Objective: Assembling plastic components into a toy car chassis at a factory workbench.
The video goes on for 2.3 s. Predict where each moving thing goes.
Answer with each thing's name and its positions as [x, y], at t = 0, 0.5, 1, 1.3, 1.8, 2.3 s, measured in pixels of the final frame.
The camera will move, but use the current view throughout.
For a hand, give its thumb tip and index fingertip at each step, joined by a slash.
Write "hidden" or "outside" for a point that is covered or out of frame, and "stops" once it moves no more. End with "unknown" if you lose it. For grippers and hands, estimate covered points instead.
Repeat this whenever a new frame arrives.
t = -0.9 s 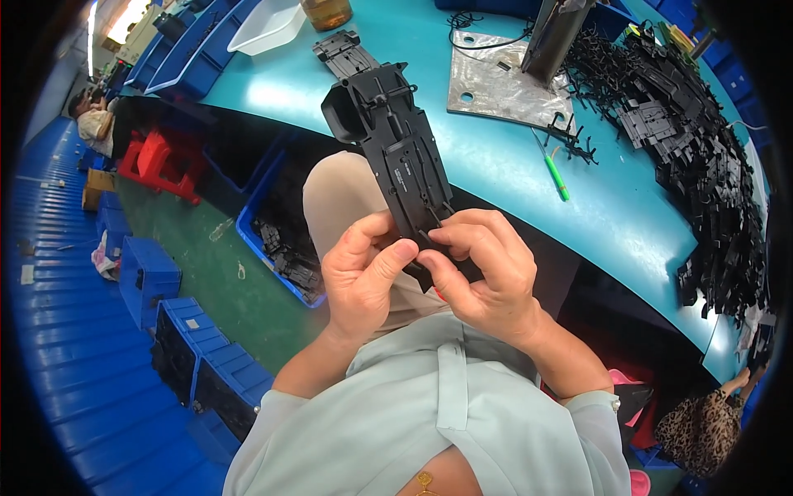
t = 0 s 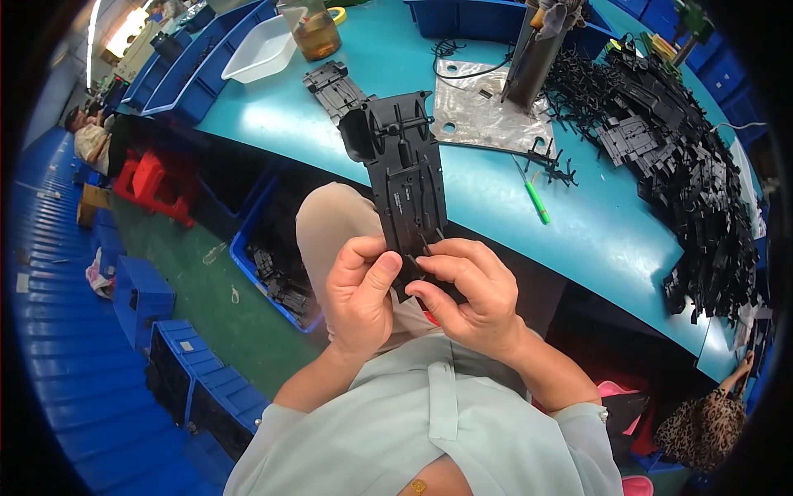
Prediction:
black toy car chassis: [405, 186] [410, 188] [387, 182] [374, 191] [361, 196] [358, 188]
green-handled screwdriver: [533, 195] [533, 195] [533, 195] [533, 195] [531, 196] [417, 272]
left hand: [387, 256]/[393, 249] [381, 246]/[384, 235] [377, 244]/[377, 231] [359, 249]/[354, 235] [346, 248]/[339, 232] [345, 254]/[336, 238]
right hand: [415, 287]/[429, 261] [422, 285]/[431, 257] [417, 278]/[423, 250] [519, 214]/[529, 199] [542, 209]/[544, 205] [455, 280]/[437, 263]

